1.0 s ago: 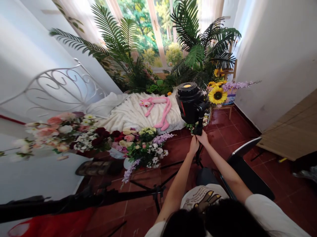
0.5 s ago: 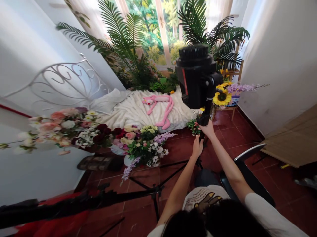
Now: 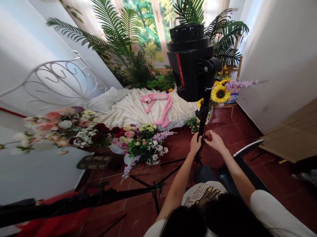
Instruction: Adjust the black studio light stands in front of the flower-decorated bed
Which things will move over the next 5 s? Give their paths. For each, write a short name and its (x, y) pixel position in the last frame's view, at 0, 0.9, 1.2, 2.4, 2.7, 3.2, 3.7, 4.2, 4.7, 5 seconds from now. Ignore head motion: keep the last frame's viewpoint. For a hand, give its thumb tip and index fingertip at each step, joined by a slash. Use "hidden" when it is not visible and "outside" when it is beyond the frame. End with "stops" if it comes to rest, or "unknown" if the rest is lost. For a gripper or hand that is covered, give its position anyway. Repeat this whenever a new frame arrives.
black light stand with red-striped studio light: (204, 112) (206, 114) (192, 146) stops
black light stand with rounded studio light: (74, 203) (74, 203) (74, 203) (50, 203) (59, 197) (52, 202) outside (36, 178) (47, 173) (48, 171)
left hand: (200, 136)/(200, 133) (201, 137)/(201, 133) (190, 151)/(191, 150) (102, 203)/(94, 199) (102, 203)/(94, 199) (103, 204)/(93, 200) (94, 201)/(93, 195) (97, 200)/(94, 196) stops
right hand: (204, 139)/(205, 134) (205, 143)/(202, 147) (195, 156)/(194, 157) unknown

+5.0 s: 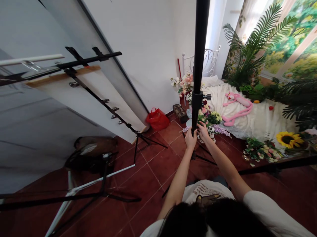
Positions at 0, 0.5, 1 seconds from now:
black light stand with rounded studio light: (197, 101) (197, 100) (190, 100)
left hand: (195, 130)/(193, 127) (196, 131)/(193, 127) (219, 149)/(215, 145)
right hand: (197, 124)/(199, 122) (196, 124)/(198, 120) (223, 143)/(223, 144)

